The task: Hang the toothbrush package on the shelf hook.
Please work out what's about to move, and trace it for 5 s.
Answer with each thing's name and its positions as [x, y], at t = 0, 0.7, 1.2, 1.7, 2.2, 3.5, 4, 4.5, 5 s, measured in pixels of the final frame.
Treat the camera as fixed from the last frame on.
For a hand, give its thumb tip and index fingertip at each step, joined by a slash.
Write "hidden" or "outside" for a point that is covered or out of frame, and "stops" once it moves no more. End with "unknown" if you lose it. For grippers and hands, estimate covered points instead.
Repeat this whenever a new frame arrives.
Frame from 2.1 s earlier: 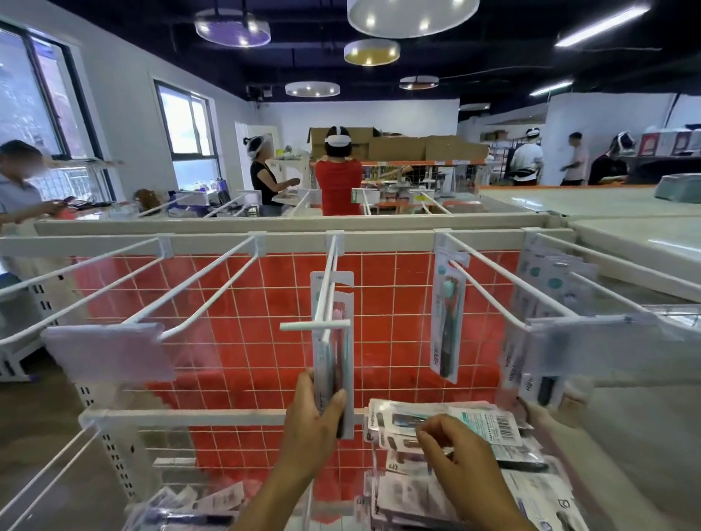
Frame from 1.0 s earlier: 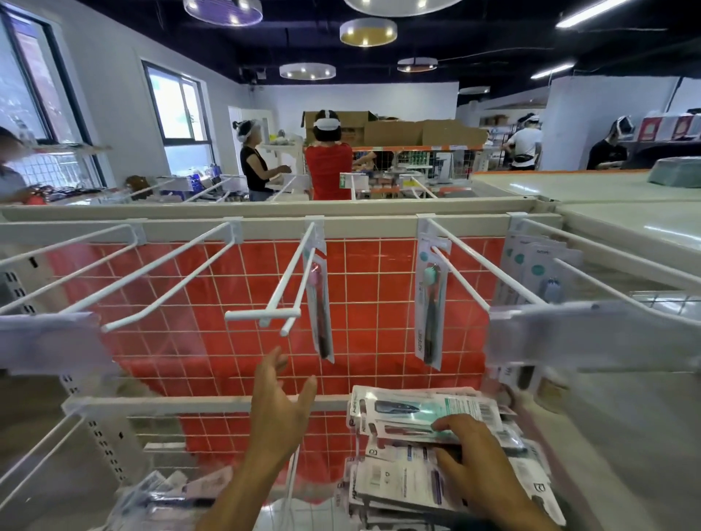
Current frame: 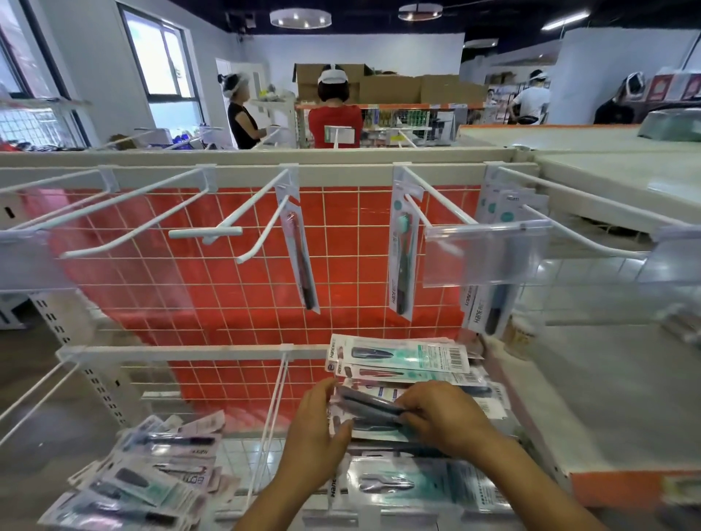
BOM green and yellow toothbrush package: [394, 412] [443, 371] [444, 370] [429, 376] [402, 379] [404, 391] [381, 386] [380, 387] [388, 342]
pink toothbrush package with teal label: hidden [399, 374] [395, 374] [362, 352] [349, 337] [283, 354] [256, 363] [268, 321] [285, 267]
left hand: [352, 419]/[341, 376] [356, 371]/[368, 365] [368, 361]/[377, 355] [331, 307]/[325, 295] [368, 351]/[371, 341] [282, 363]/[303, 340] [258, 354]/[277, 343] [266, 316]/[286, 320] [283, 262]/[296, 267]
right hand: [395, 411]/[398, 417] [429, 358]/[429, 367] [430, 352]/[431, 364] [415, 347]/[408, 358] [394, 341]/[376, 337] [385, 370]/[382, 366] [375, 359]/[369, 361] [371, 363]/[367, 366] [383, 328]/[384, 338]

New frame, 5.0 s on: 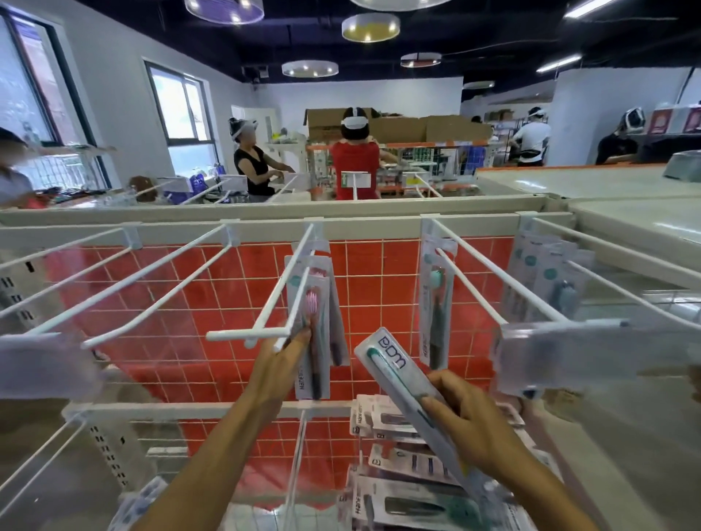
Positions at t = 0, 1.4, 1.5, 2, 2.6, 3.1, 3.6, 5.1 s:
BOM green and yellow toothbrush package: [427, 416] [320, 466] [309, 462] [249, 441] [160, 426] [163, 421] [172, 417] [240, 304]
pink toothbrush package with teal label: [310, 327] [318, 315] stops
left hand: [307, 321]/[321, 325] [331, 480]/[330, 454] [316, 479]/[310, 461] [225, 495]/[229, 474] [131, 513]/[157, 455] [139, 488]/[154, 443] [147, 485]/[168, 448] [230, 383]/[219, 386]
right hand: [418, 396]/[419, 407] [312, 464]/[313, 445] [300, 447]/[304, 439] [236, 455]/[252, 444] [191, 455]/[181, 459] [196, 447]/[182, 462] [191, 455]/[188, 462] [366, 448]/[360, 441]

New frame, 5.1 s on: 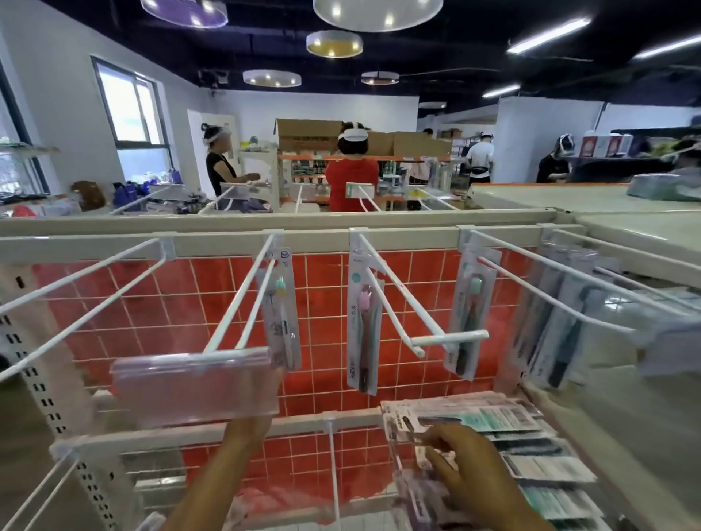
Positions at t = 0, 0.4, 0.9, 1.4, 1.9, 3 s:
BOM pink toothbrush package: [498, 464] [510, 470] [517, 469] [530, 432] [551, 434] [494, 466]
green toothbrush package with teal label: hidden [489, 502] [489, 502] [497, 487] [446, 459] [475, 522]
left hand: [267, 400]/[258, 404] [366, 464]/[355, 443] outside/[484, 519] [497, 512]/[490, 508] [440, 486]/[449, 495] [456, 495]/[429, 456]
right hand: [424, 452]/[418, 446] [482, 470]/[459, 445] [508, 482]/[485, 450] [541, 441]/[520, 439] [531, 415]/[522, 391] [485, 519]/[471, 483]

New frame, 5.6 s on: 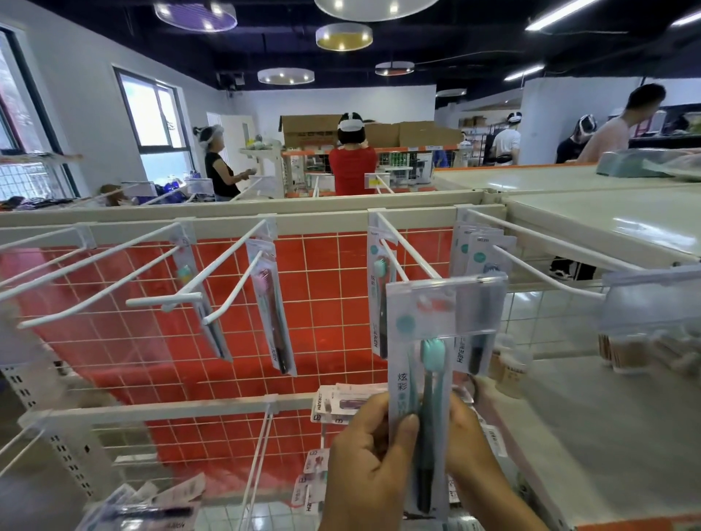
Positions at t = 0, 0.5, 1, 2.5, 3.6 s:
BOM pink toothbrush package: hidden hidden [428, 410] [253, 449] outside
green toothbrush package with teal label: hidden [407, 359] [384, 299] stops

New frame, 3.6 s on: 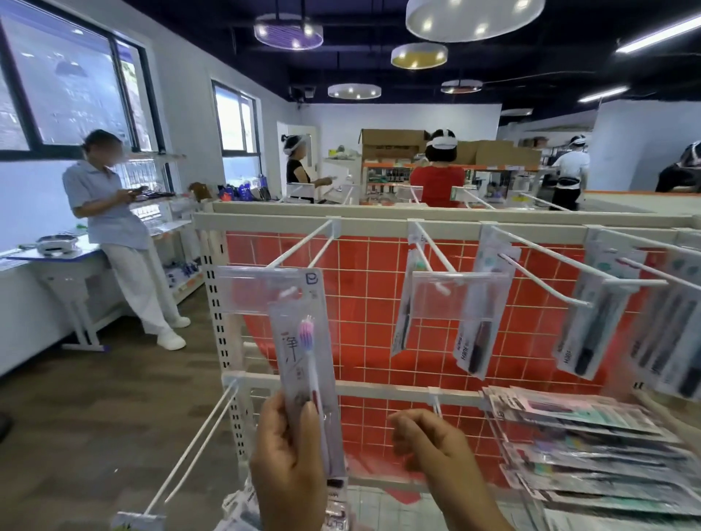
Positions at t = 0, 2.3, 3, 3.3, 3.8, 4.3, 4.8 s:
BOM pink toothbrush package: [308, 372] [331, 286] stops
left hand: [317, 418]/[317, 385] [323, 327]/[324, 327] [461, 439]/[466, 434] [511, 460]/[519, 451] [555, 452]/[556, 436] [599, 469]/[584, 435] [584, 464]/[584, 460]
right hand: [398, 421]/[385, 429] [399, 409]/[389, 415] [468, 451]/[461, 447] [543, 451]/[536, 443] [594, 439]/[590, 409] [583, 431]/[577, 389] [588, 426]/[579, 413]

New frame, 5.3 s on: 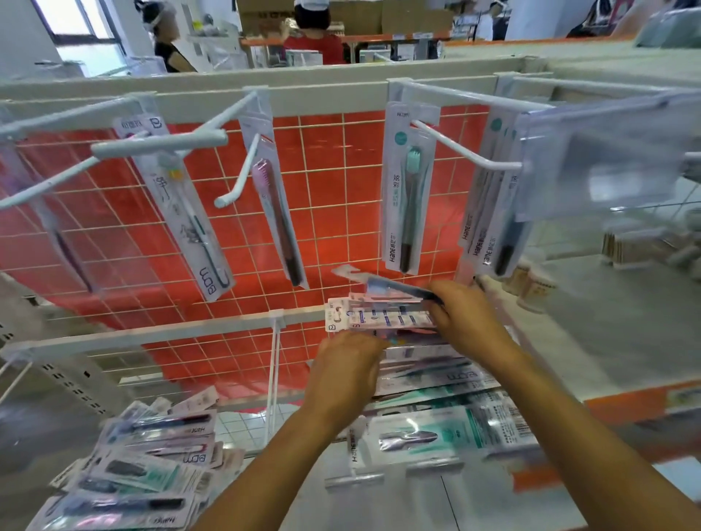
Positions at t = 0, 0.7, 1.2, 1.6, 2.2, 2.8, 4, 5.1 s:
blue toothbrush package with teal label: [405, 289] [360, 335] [298, 341] [305, 326] [279, 322] [267, 330] [437, 321] [529, 330]
BOM pink and blue toothbrush package: [394, 319] [295, 341] [249, 330] [227, 340] [198, 330] [186, 345] [359, 338] [409, 356]
left hand: [381, 347]/[394, 341] [301, 349]/[301, 334] [248, 334]/[232, 311] [220, 338]/[237, 332] [190, 334]/[210, 323] [178, 346]/[199, 336] [355, 336]/[369, 330] [400, 358]/[421, 357]
right hand: [425, 300]/[422, 300] [357, 327]/[342, 329] [298, 340]/[279, 333] [304, 328]/[286, 323] [280, 327]/[261, 318] [278, 328]/[250, 330] [447, 304]/[422, 310] [550, 307]/[512, 315]

